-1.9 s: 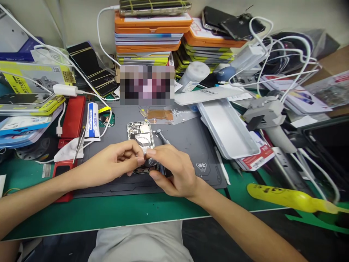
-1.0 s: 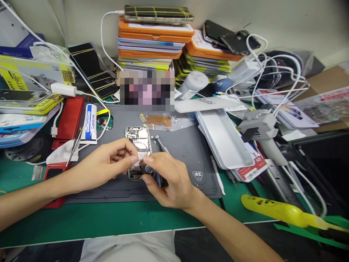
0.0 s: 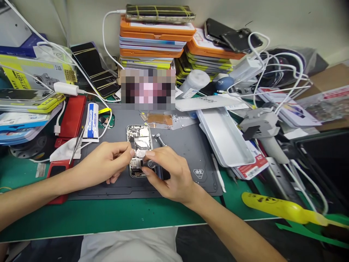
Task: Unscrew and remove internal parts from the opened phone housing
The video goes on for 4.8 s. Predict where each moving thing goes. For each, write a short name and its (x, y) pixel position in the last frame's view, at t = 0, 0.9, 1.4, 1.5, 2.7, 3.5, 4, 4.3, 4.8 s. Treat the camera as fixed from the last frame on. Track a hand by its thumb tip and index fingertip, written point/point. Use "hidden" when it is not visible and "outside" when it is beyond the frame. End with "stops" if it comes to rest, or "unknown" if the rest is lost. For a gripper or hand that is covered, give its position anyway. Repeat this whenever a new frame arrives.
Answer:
gray precision screwdriver: (151, 164) (180, 153) (173, 151) (173, 150) (172, 148) (171, 147) stops
left hand: (139, 154)/(122, 167) (143, 157)/(136, 162) (142, 162)/(141, 163) (142, 162)/(141, 163) (143, 163)/(143, 162) (143, 163)/(145, 164) (144, 163)/(147, 165) stops
right hand: (146, 167)/(141, 153) (169, 159)/(195, 140) (171, 155)/(187, 130) (171, 154)/(186, 130) (171, 151)/(185, 127) (169, 151)/(183, 126) (170, 150)/(180, 125) (170, 149)/(176, 123) (169, 150)/(177, 123)

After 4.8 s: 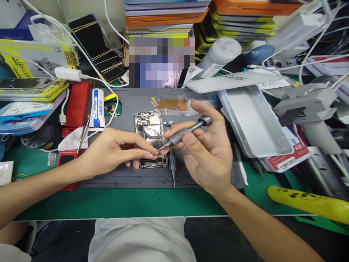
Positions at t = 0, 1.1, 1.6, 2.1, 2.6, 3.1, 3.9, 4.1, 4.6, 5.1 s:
gray precision screwdriver: (184, 133) (195, 161) (178, 163) (174, 162) (168, 166) (172, 164) (188, 161) (190, 142) (199, 138) (190, 138)
gray precision screwdriver: (172, 163) (172, 163) (172, 163) (172, 163) (172, 163) (172, 163) (172, 163) (172, 163) (172, 163) (172, 148)
left hand: (154, 155)/(157, 156) (146, 134)/(149, 149) (146, 143)/(146, 159) (146, 145)/(147, 159) (147, 149)/(143, 156) (147, 168)/(141, 160) (145, 167)/(140, 159) (143, 164)/(135, 159) (143, 159)/(127, 155) (143, 157)/(128, 152)
right hand: (184, 137)/(195, 104) (172, 165)/(185, 154) (167, 165)/(162, 158) (167, 165)/(160, 152) (186, 181)/(171, 152) (179, 173)/(162, 152) (173, 156)/(171, 146) (202, 132)/(201, 110) (173, 135)/(180, 129) (165, 145)/(162, 137)

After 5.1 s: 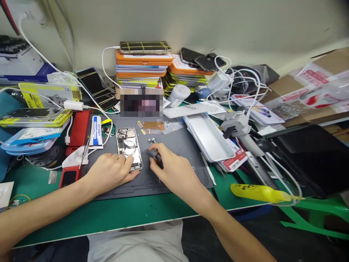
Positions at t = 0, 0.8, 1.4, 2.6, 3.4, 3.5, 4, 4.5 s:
gray precision screwdriver: (166, 148) (155, 145) stops
gray precision screwdriver: (158, 159) (160, 127) (154, 141) (148, 148) (140, 156) (140, 155) (140, 157) (137, 158)
left hand: (137, 169)/(125, 165) (136, 173)/(128, 169) (140, 170)/(128, 170) (128, 148)/(128, 146) (128, 148)/(128, 148) stops
right hand: (153, 158)/(151, 151) (157, 130)/(153, 115) (149, 145)/(148, 135) (148, 156)/(152, 140) (140, 164)/(140, 145) (139, 164)/(139, 145) (134, 165)/(129, 151) (145, 163)/(131, 152)

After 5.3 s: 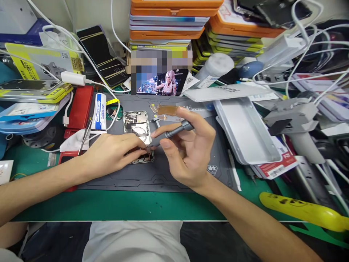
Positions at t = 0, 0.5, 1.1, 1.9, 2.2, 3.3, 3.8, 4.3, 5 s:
gray precision screwdriver: (170, 134) (164, 144) (156, 152) (153, 154) (152, 155) (185, 134) (167, 141) (167, 142) (164, 147)
left hand: (143, 151)/(143, 151) (140, 142)/(133, 150) (138, 144)/(128, 151) (137, 143)/(131, 149) (137, 137)/(137, 141) (143, 146)/(142, 148) (141, 145)/(132, 151) (138, 143)/(130, 151) (138, 144)/(133, 150)
right hand: (163, 143)/(184, 112) (156, 153)/(162, 129) (150, 159)/(147, 140) (155, 162)/(134, 150) (154, 159)/(135, 142) (173, 140)/(191, 118) (162, 148)/(162, 129) (159, 149)/(159, 131) (156, 150)/(151, 147)

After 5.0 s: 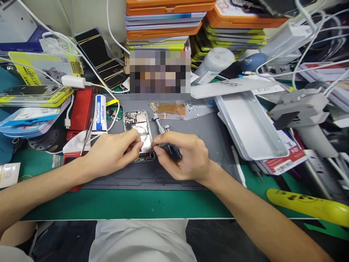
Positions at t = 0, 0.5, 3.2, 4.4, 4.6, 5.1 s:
gray precision screwdriver: (164, 146) (160, 148) (176, 146) (168, 151) stops
left hand: (138, 143)/(134, 149) (141, 145)/(136, 149) (147, 156)/(145, 153) (147, 153)/(140, 154) (150, 154)/(139, 155) (153, 160)/(141, 153)
right hand: (156, 148)/(150, 145) (164, 151)/(146, 148) (170, 146)/(166, 151) (166, 152)/(156, 156) (166, 152)/(156, 157) (164, 150)/(154, 152)

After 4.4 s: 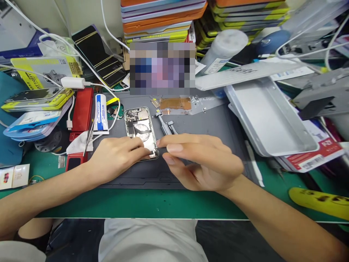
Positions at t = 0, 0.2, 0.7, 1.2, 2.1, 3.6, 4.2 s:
gray precision screwdriver: (168, 151) (168, 151) (168, 149) (174, 145) (178, 142) (180, 129) (180, 128)
left hand: (148, 152)/(142, 153) (151, 153)/(141, 154) (155, 159)/(143, 152) (152, 160)/(148, 150) (150, 158)/(150, 153) (155, 155)/(160, 155) (155, 145)/(158, 150)
right hand: (167, 151)/(156, 157) (167, 152)/(155, 157) (165, 150)/(153, 153) (169, 144)/(157, 149) (167, 143)/(158, 144) (176, 132)/(179, 109) (180, 127)/(183, 104)

